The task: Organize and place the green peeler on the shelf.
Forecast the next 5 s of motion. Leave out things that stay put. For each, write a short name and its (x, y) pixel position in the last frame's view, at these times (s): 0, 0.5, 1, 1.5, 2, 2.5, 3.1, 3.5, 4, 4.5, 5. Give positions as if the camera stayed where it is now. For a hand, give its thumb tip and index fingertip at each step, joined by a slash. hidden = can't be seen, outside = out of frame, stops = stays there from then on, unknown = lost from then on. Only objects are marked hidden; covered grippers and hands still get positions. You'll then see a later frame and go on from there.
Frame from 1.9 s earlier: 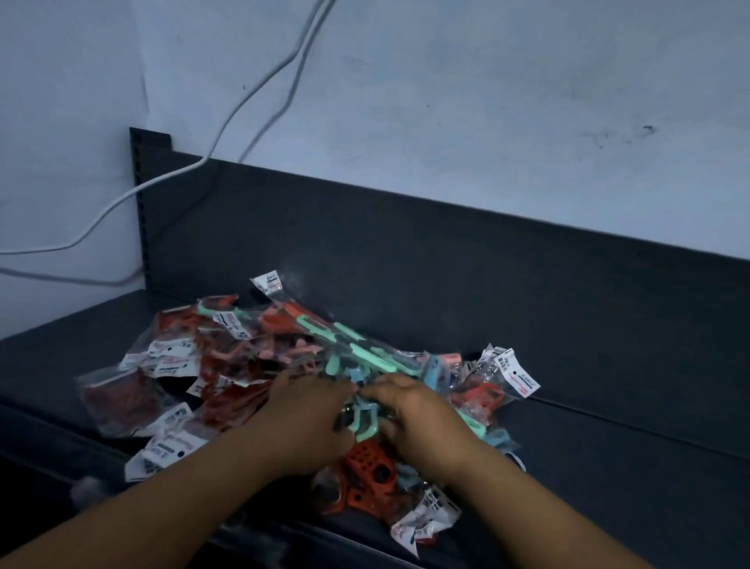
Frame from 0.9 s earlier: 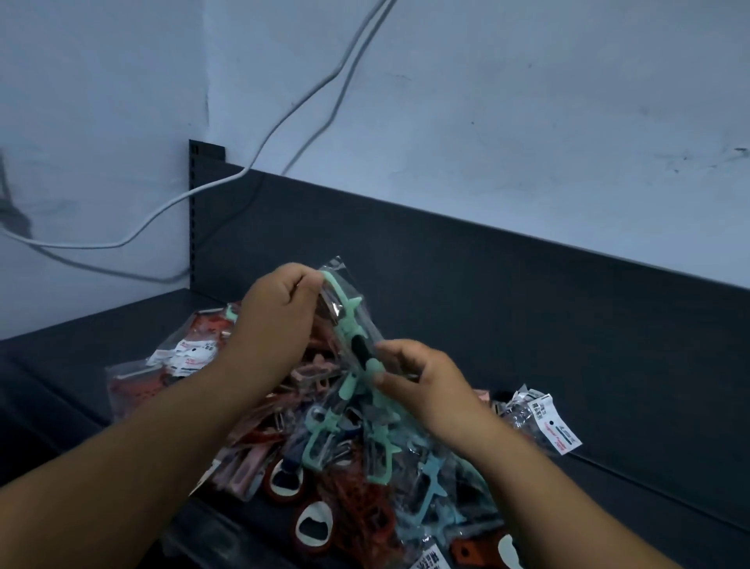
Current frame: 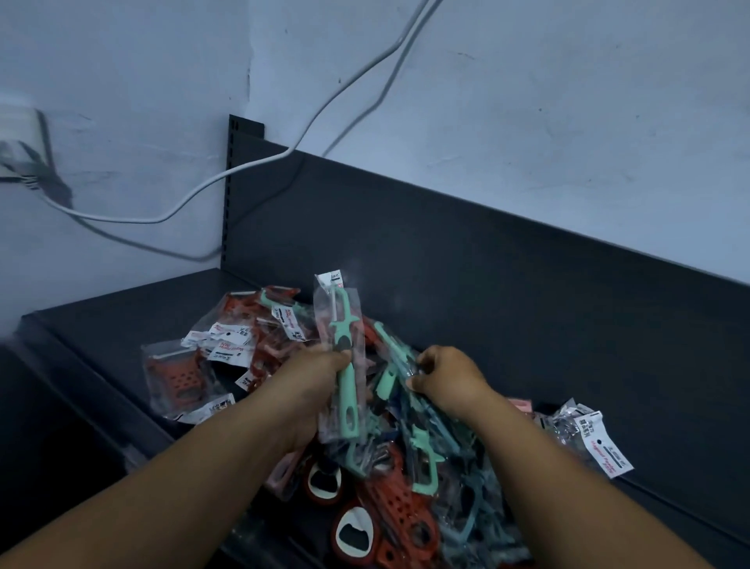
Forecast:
bunch of bagged green peelers: (343, 361) (357, 361) (372, 360) (343, 362) (342, 380) (309, 383) (328, 383) (357, 392) (345, 396) (357, 386) (376, 380)
left hand: (348, 355)/(364, 362) (354, 366)/(373, 365) (402, 372)/(402, 361) (367, 378)/(371, 365) (346, 320)/(378, 372) (330, 398)/(337, 389) (349, 396)/(355, 384) (385, 373)/(400, 381) (373, 411)/(371, 391) (385, 404)/(383, 388) (402, 395)/(399, 374)
right hand: (406, 378)/(417, 368) (446, 361)/(444, 369) (422, 339)/(410, 346) (454, 414)/(454, 406) (430, 381)/(410, 377) (397, 423)/(352, 406) (438, 362)/(429, 349) (376, 366)/(377, 384) (456, 456)/(394, 429) (457, 352)/(456, 345) (432, 362)/(435, 366)

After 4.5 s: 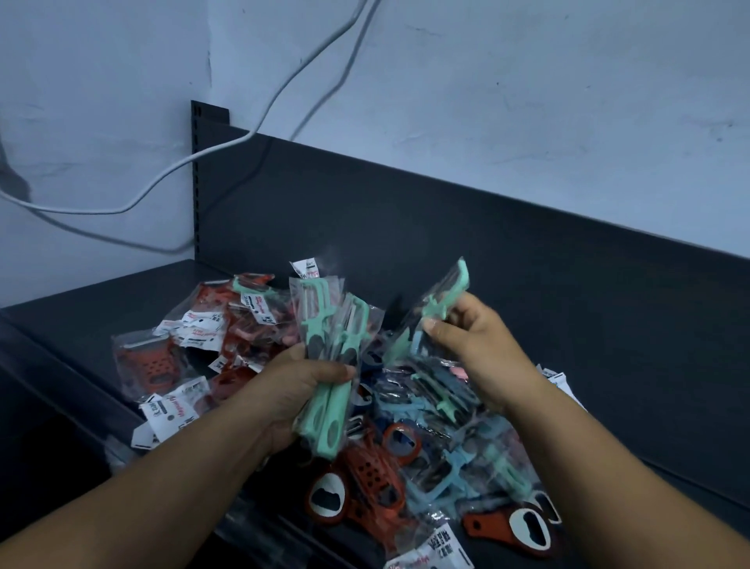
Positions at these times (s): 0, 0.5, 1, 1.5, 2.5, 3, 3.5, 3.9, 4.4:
bunch of bagged green peelers: (330, 364) (350, 355) (342, 358) (350, 359) (400, 364) (641, 438) outside outside outside
left hand: (353, 376)/(351, 361) (369, 366)/(367, 347) (365, 348)/(357, 335) (366, 345)/(362, 334) (410, 351)/(401, 339) (616, 426)/(588, 386) (729, 529)/outside outside outside
right hand: (420, 322)/(420, 316) (397, 333)/(400, 336) (416, 347)/(405, 330) (450, 422)/(435, 395) (553, 296)/(551, 281) (591, 403)/(558, 387) (743, 536)/outside outside outside

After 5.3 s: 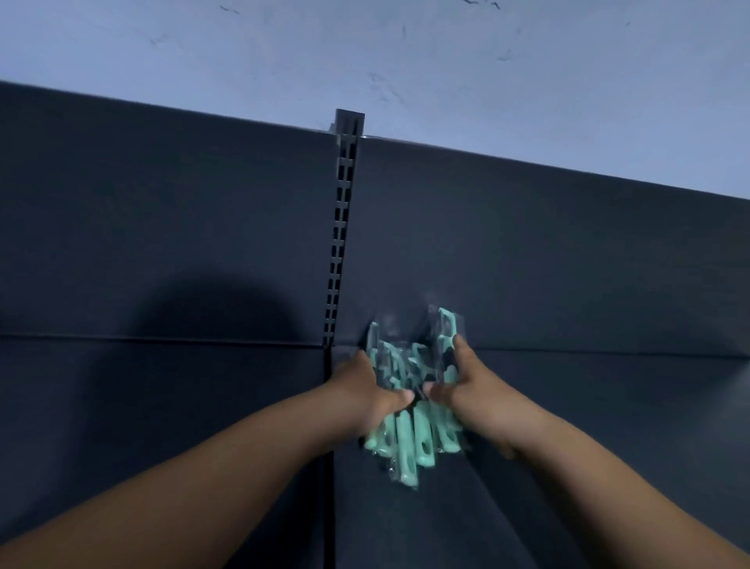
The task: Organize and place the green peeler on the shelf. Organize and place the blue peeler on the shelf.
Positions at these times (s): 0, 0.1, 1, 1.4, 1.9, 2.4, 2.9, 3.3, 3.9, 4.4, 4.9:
bunch of bagged green peelers: (411, 393) (415, 400) (425, 401) (417, 396) (400, 411) (348, 414) hidden hidden hidden hidden hidden
left hand: (417, 390)/(392, 368) (427, 408)/(395, 371) (431, 459)/(421, 378) (415, 454)/(406, 369) (369, 429)/(354, 336) outside outside outside outside outside outside
right hand: (418, 382)/(431, 336) (424, 397)/(437, 341) (438, 470)/(425, 381) (443, 453)/(433, 376) (386, 401)/(381, 338) (17, 438)/(21, 354) outside outside outside outside outside

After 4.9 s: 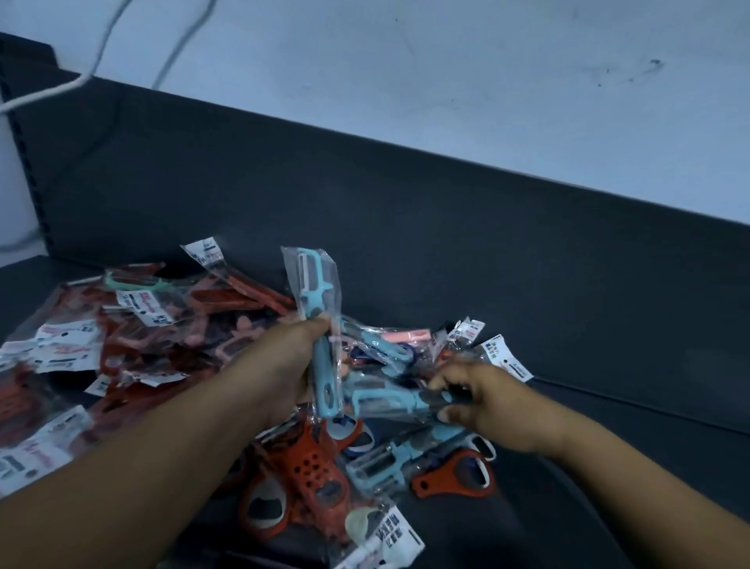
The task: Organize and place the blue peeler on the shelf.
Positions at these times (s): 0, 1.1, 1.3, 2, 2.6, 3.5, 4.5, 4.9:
bunch of bagged blue peelers: (319, 334) (297, 342) (299, 342) (294, 341) (340, 331) (286, 336) (379, 342) (436, 360)
left hand: (332, 316)/(345, 328) (306, 322)/(322, 334) (305, 323)/(321, 337) (298, 345)/(314, 340) (315, 347)/(329, 341) (312, 343)/(302, 323) (394, 362)/(392, 334) (458, 386)/(460, 345)
right hand: (436, 413)/(428, 398) (423, 360)/(418, 354) (432, 367)/(420, 358) (356, 358)/(357, 332) (382, 335)/(376, 319) (384, 398)/(376, 366) (405, 346)/(398, 339) (460, 374)/(441, 361)

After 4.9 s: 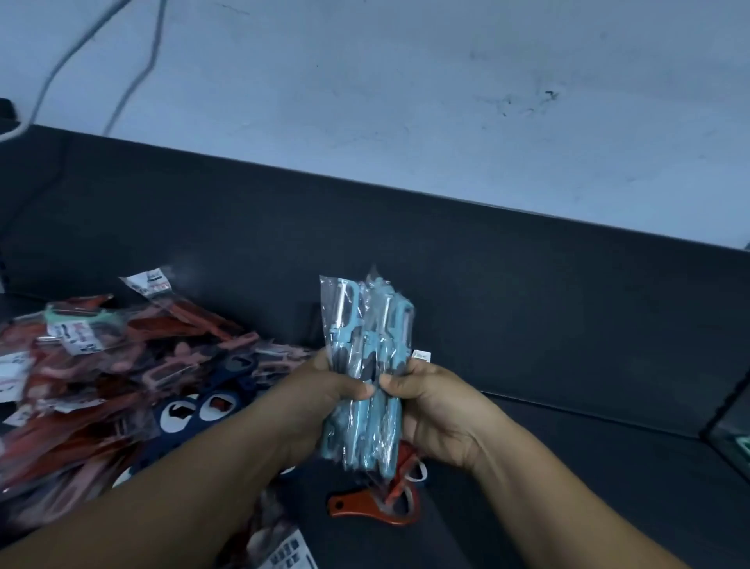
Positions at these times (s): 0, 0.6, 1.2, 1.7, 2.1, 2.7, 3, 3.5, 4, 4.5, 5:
bunch of bagged blue peelers: (367, 375) (519, 412) (567, 430) (712, 506) outside outside outside outside outside outside outside
left hand: (371, 398)/(377, 358) (522, 438)/(511, 385) (564, 463)/(570, 433) (703, 549)/(733, 532) outside outside outside outside outside outside outside
right hand: (374, 387)/(359, 375) (541, 463)/(528, 418) (581, 476)/(556, 436) outside/(717, 532) outside outside outside outside outside outside outside

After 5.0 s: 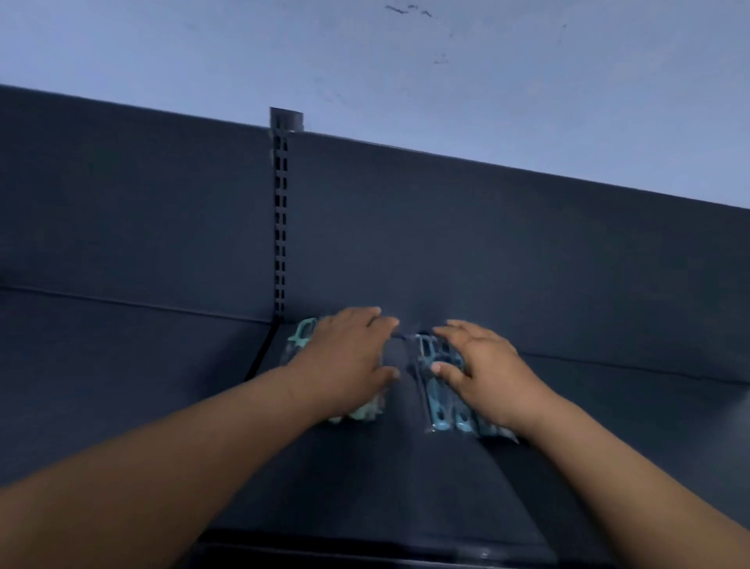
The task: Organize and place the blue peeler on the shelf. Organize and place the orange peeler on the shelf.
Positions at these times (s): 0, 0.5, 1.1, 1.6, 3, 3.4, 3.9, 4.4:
left hand: (404, 364)/(400, 306) outside outside outside outside outside outside outside
right hand: (430, 361)/(432, 321) (15, 353)/(50, 285) outside outside outside outside outside outside

